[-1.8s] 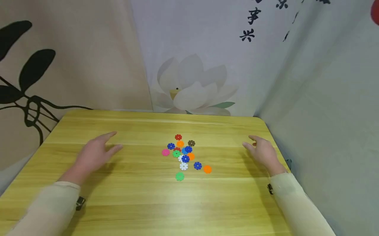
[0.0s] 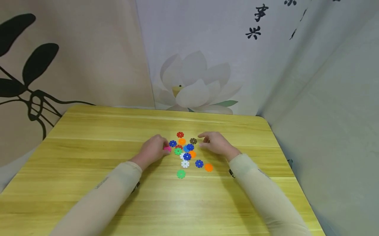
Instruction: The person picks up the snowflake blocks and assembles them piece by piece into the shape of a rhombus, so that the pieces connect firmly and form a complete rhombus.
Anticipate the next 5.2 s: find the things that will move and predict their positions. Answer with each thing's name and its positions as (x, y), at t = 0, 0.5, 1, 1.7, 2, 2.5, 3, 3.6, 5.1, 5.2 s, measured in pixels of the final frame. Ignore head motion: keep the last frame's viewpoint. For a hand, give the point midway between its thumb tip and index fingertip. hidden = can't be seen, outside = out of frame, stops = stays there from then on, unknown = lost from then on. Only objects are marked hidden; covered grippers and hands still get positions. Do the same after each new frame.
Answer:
pink snowflake block: (168, 149) (167, 148) (177, 138) (180, 140) (180, 141) (182, 141) (182, 142) (177, 141) stops
dark blue snowflake block: (190, 147) (190, 146) (190, 138) (186, 136) (186, 136) (186, 136) (186, 138) (181, 138) stops
left hand: (165, 151) (166, 149) (172, 137) (175, 138) stops
right hand: (195, 141) (184, 146) (187, 139) (184, 136) (183, 136) (184, 136) (184, 139) (188, 137) (185, 135) (185, 135)

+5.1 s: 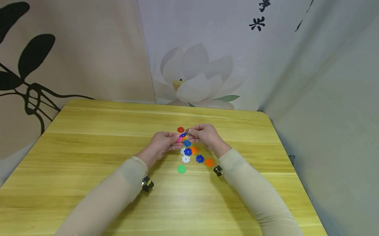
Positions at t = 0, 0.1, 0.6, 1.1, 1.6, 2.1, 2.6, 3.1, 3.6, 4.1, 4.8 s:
pink snowflake block: (179, 139) (180, 139) (179, 137) (180, 141) (181, 145) (180, 148) (177, 145) (174, 143) (172, 145) (173, 148) (174, 149)
dark blue snowflake block: (183, 135) (183, 135) (183, 133) (183, 136) (184, 140) (183, 141) (180, 140) (176, 138) (175, 139) (177, 142) (178, 144)
brown snowflake block: (188, 132) (188, 132) (188, 131) (187, 132) (186, 135) (186, 137) (184, 134) (178, 133) (179, 135) (181, 139) (183, 142)
dark blue snowflake block: (188, 152) (188, 152) (188, 152) (188, 152) (188, 152) (188, 152) (188, 152) (188, 151) (189, 145) (190, 138) (189, 137)
left hand: (176, 136) (176, 136) (174, 134) (179, 138) (181, 141) (181, 142) (181, 136) (176, 132) (176, 134) (178, 138) (180, 140)
right hand: (185, 131) (185, 131) (184, 132) (183, 131) (182, 133) (181, 135) (185, 136) (184, 152) (187, 145) (189, 137) (187, 137)

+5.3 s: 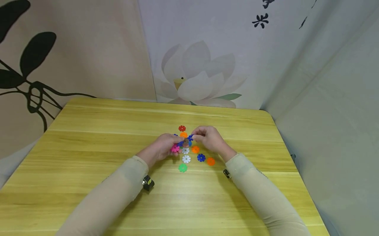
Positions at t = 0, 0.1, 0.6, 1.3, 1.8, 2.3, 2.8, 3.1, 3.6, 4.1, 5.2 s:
orange snowflake block: (195, 149) (195, 149) (195, 149) (195, 149) (195, 149) (195, 149) (195, 149) (195, 149) (195, 149) (196, 150) (193, 139)
right hand: (189, 137) (189, 136) (188, 137) (188, 138) (189, 138) (187, 139) (186, 139) (186, 139) (184, 141) (191, 151) (191, 137)

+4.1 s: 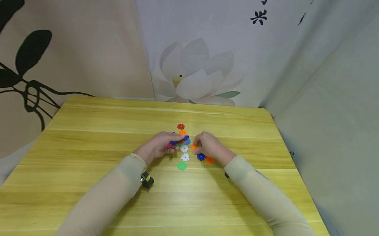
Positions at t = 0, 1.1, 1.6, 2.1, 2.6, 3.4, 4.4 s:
pink snowflake block: (170, 146) (170, 146) hidden hidden hidden hidden (171, 153)
orange snowflake block: (195, 148) (192, 137) (191, 137) (190, 135) (195, 131) (190, 134) (185, 134)
right hand: (190, 149) (189, 135) (188, 135) (188, 133) (191, 129) (187, 133) (190, 138)

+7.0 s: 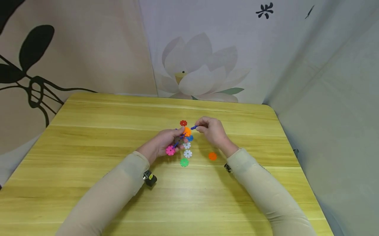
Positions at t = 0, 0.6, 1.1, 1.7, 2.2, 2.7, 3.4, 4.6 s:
dark blue snowflake block: (182, 136) (184, 137) (184, 138) (182, 136) (181, 135) (181, 136) (182, 137) (174, 137)
orange snowflake block: (187, 132) (189, 134) (189, 135) (186, 133) (185, 132) (186, 132) (186, 133) (178, 134)
dark blue snowflake block: (194, 128) (195, 130) (195, 131) (194, 131) (192, 131) (192, 132) (191, 133) (183, 131)
right hand: (192, 128) (192, 130) (192, 130) (191, 131) (190, 131) (190, 132) (187, 133) (208, 158)

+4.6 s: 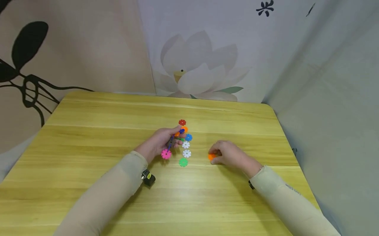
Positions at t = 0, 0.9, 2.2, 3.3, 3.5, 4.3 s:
pink snowflake block: (166, 154) (165, 155) (165, 159) (164, 160) (163, 161) (161, 162)
dark blue snowflake block: (169, 147) (168, 148) (169, 152) (168, 153) (167, 154) (165, 155)
brown snowflake block: (171, 142) (170, 143) (171, 147) (171, 148) (170, 148) (168, 151)
dark blue snowflake block: (173, 137) (171, 138) (173, 142) (173, 142) (172, 143) (171, 145)
orange snowflake block: (177, 134) (176, 135) (178, 139) (177, 139) (176, 140) (175, 141)
orange snowflake block: (212, 157) (190, 130) (188, 135) (188, 136) stops
left hand: (179, 129) (177, 129) (180, 133) (179, 134) (179, 134) (178, 137)
right hand: (207, 158) (188, 129) (185, 132) (184, 133) (183, 133) (181, 135)

